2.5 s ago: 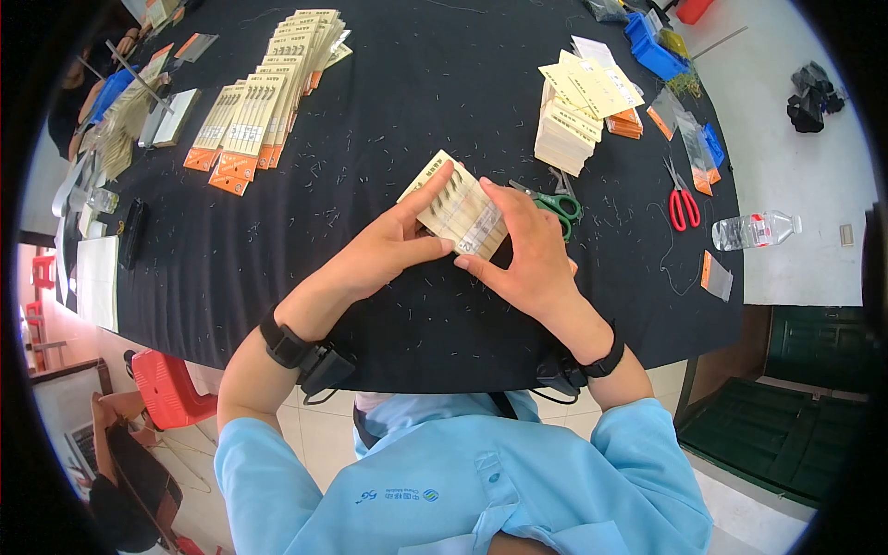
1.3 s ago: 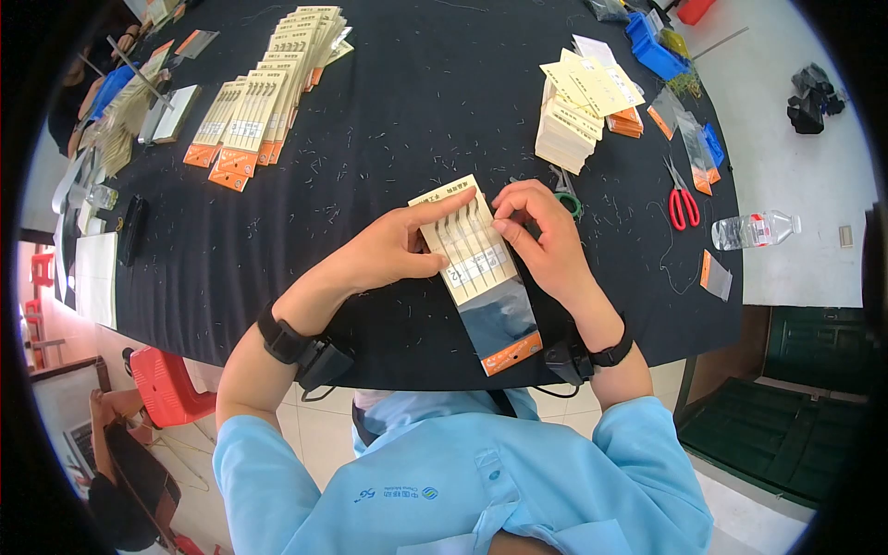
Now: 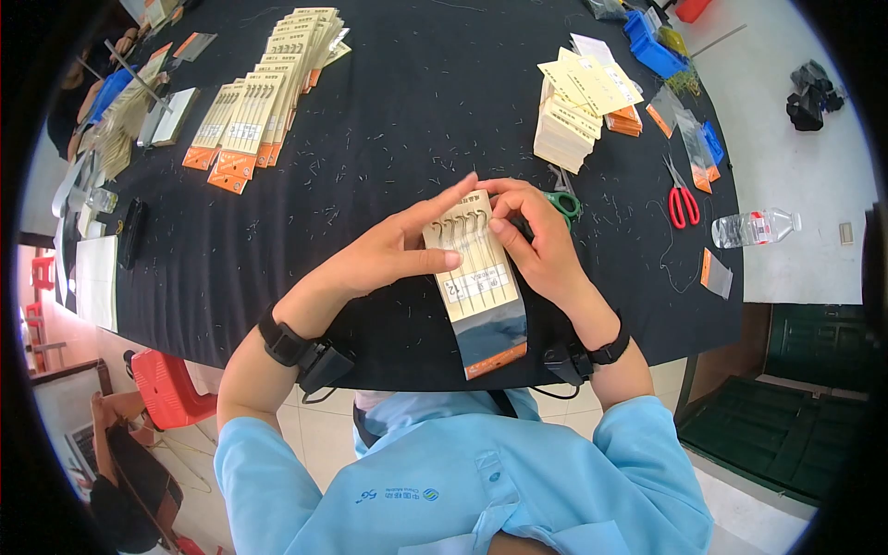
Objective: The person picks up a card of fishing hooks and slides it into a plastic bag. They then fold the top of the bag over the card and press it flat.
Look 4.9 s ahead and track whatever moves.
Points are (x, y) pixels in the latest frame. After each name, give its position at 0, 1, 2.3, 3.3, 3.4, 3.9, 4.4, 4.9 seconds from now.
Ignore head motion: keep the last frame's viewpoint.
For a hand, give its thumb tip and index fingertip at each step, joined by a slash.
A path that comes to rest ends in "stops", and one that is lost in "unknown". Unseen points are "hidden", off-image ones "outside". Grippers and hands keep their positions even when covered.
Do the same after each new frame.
clear plastic bag with orange header: (483, 301) (485, 289) (468, 281) (468, 279) (471, 277) stops
left hand: (461, 268)/(472, 183) (459, 253)/(468, 187) (439, 203)/(459, 188) (439, 206)/(458, 186) (441, 207)/(460, 185) (443, 215)/(463, 188) (446, 214)/(464, 186) (452, 226)/(465, 187)
right hand: (496, 222)/(502, 217) (504, 213)/(509, 209) (500, 215)/(500, 201) (498, 219)/(499, 192) stops

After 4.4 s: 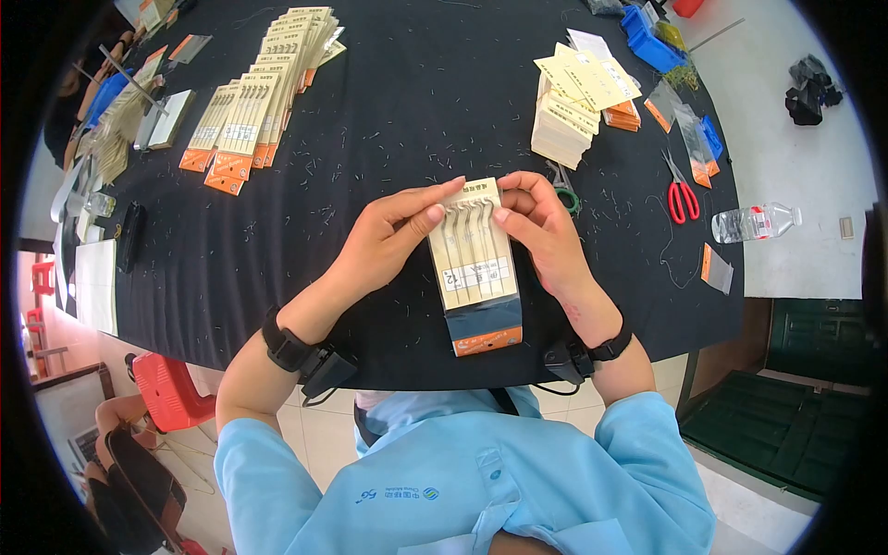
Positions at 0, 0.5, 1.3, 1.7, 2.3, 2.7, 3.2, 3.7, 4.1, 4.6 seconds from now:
cream card of fishing hooks: (470, 246) (468, 246) (459, 246) (458, 253) (465, 252) (454, 213) (419, 175) (374, 139) (429, 182) (436, 189)
clear plastic bag with orange header: (477, 277) (475, 277) (461, 277) (460, 282) (470, 281) (464, 241) (447, 241) (440, 264) (463, 269) (463, 269)
left hand: (443, 212)/(460, 184) (449, 224)/(462, 184) (440, 215)/(454, 183) (442, 217)/(460, 191) (448, 223)/(463, 192) (436, 206)/(435, 154) (402, 168)/(388, 126) (358, 140)/(334, 106) (417, 185)/(392, 134) (429, 195)/(403, 138)
right hand: (500, 210)/(497, 186) (497, 212)/(497, 187) (502, 206)/(498, 184) (496, 210)/(496, 205) (502, 204)/(501, 203) (497, 208)/(496, 184) (479, 231)/(481, 185) (476, 263)/(470, 228) (487, 229)/(488, 198) (483, 231)/(473, 203)

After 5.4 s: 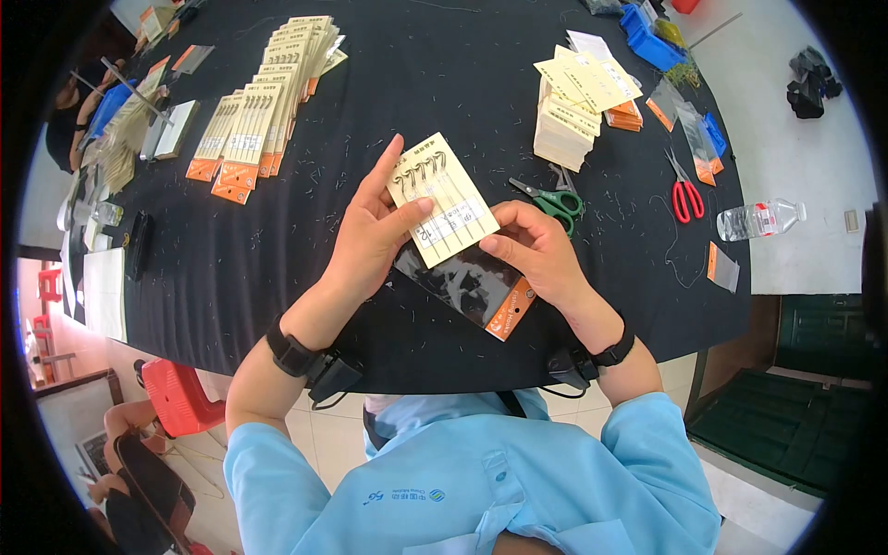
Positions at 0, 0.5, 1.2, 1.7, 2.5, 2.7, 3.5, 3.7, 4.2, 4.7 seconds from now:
cream card of fishing hooks: (440, 200) (441, 201) (440, 201) (448, 207) (454, 215) (455, 215) (460, 214) (459, 212) (455, 205) (459, 211)
left hand: (430, 202)/(403, 145) (428, 201)/(416, 153) (434, 207)/(414, 153) (437, 210)/(422, 159) (450, 231)/(436, 162) (451, 237)/(439, 163) (447, 233)/(438, 175) (438, 221)/(442, 185) (436, 212)/(441, 181) (456, 236)/(438, 170)

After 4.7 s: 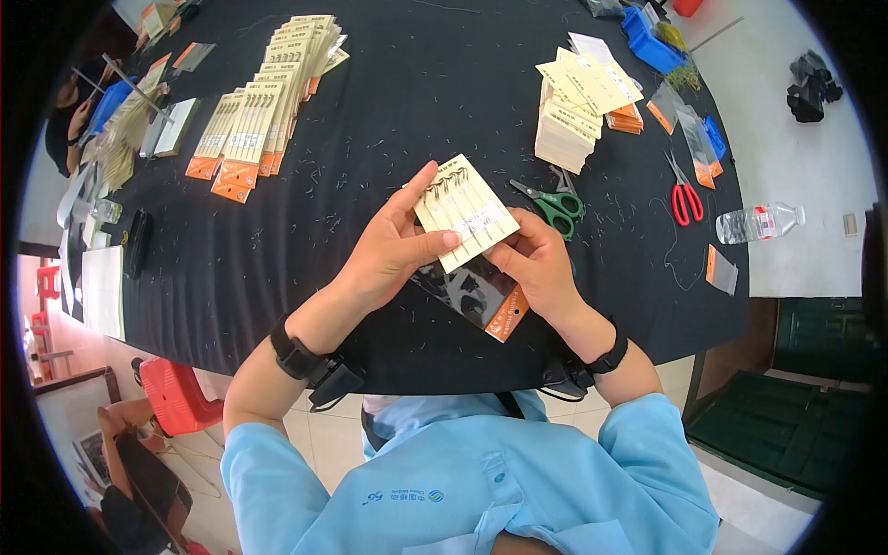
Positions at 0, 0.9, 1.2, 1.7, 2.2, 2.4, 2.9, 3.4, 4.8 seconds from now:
cream card of fishing hooks: (461, 212) (465, 216) (458, 208) (471, 222) (476, 228) (475, 227) (462, 210) (465, 215) (473, 217)
left hand: (457, 238)/(439, 171) (446, 227)/(448, 188) (433, 212)/(448, 187) (456, 234)/(454, 191) (457, 246)/(457, 192) (457, 243)/(456, 190) (436, 215)/(450, 186) (447, 225)/(451, 186) (452, 243)/(454, 190)
right hand: (485, 245)/(482, 228) (490, 227)/(494, 217) (508, 222)/(507, 220) (477, 251)/(474, 237) (480, 250)/(478, 233) (484, 242)/(483, 229) (503, 233)/(503, 232) (482, 278)/(491, 270) (478, 247)/(479, 235)

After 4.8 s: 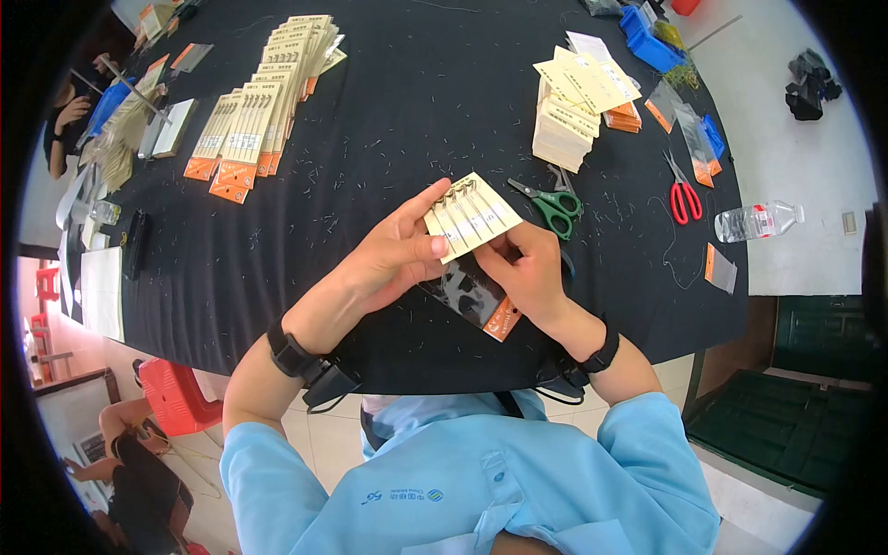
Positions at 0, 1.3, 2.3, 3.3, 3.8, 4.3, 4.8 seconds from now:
cream card of fishing hooks: (470, 216) (480, 232) (381, 138) (401, 155) (401, 154) (424, 171) (427, 173)
clear plastic bag with orange header: (468, 277) (468, 277) (450, 274) (469, 236) (465, 238) (486, 265) (485, 267)
left hand: (449, 243)/(452, 190) (465, 272)/(460, 189) (371, 160)/(359, 123) (402, 177)/(364, 127) (415, 193)/(371, 120) (439, 221)/(393, 126) (439, 217)/(386, 127)
right hand: (476, 247)/(477, 234) (480, 256)/(472, 239) (470, 264)/(458, 230) (497, 233)/(485, 206) (488, 236)/(481, 206) (493, 231)/(482, 217) (494, 233)/(484, 226)

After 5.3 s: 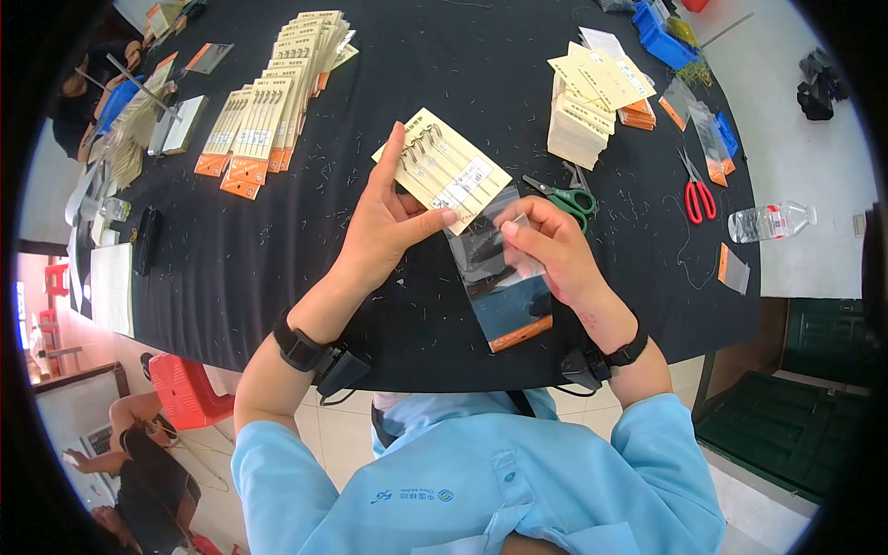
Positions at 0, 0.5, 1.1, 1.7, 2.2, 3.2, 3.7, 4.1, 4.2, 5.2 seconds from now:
cream card of fishing hooks: (441, 171) (444, 173) (446, 178) (457, 189) (459, 193) (467, 207) (470, 214) (472, 220) (472, 220) (484, 227)
clear plastic bag with orange header: (501, 269) (505, 271) (506, 271) (504, 280) (504, 278) (496, 294) (495, 302) (493, 305) (494, 303) (509, 295)
left hand: (453, 213)/(402, 128) (452, 214)/(407, 132) (452, 215)/(411, 135) (457, 222)/(425, 137) (454, 221)/(429, 139) (457, 233)/(449, 148) (458, 238)/(454, 155) (456, 241)/(458, 160) (456, 241)/(457, 159) (471, 263)/(467, 167)
right hand: (507, 228)/(499, 226) (509, 228)/(501, 222) (507, 229)/(502, 223) (510, 224)/(500, 225) (506, 228)/(496, 224) (527, 199)/(523, 190) (513, 222)/(518, 215) (511, 228)/(517, 225) (510, 227)/(518, 226) (513, 222)/(522, 217)

